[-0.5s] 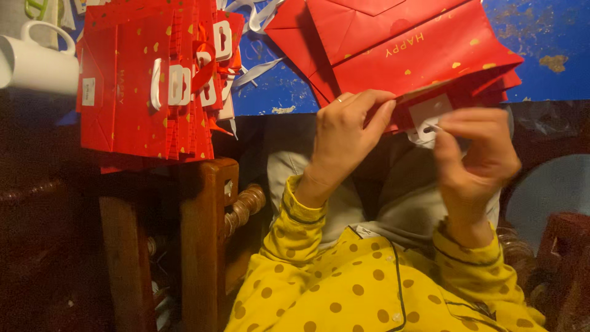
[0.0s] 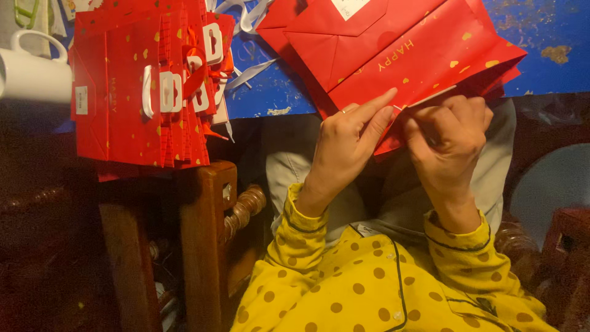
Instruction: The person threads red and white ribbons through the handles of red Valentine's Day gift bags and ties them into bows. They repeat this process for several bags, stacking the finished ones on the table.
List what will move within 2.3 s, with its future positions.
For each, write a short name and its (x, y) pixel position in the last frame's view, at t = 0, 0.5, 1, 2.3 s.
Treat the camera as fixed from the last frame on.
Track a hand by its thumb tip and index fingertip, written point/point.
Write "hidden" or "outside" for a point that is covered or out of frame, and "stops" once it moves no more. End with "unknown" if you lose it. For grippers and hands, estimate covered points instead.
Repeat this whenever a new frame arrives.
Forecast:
white ribbon: (399, 108) (367, 93) (370, 133) (331, 115)
left hand: (392, 112)/(395, 89) (321, 79)/(327, 69) (312, 114)/(320, 100) (434, 101)/(434, 89)
right hand: (407, 123)/(418, 126) (416, 134)/(418, 114) (451, 113)/(440, 114) (430, 122)/(435, 98)

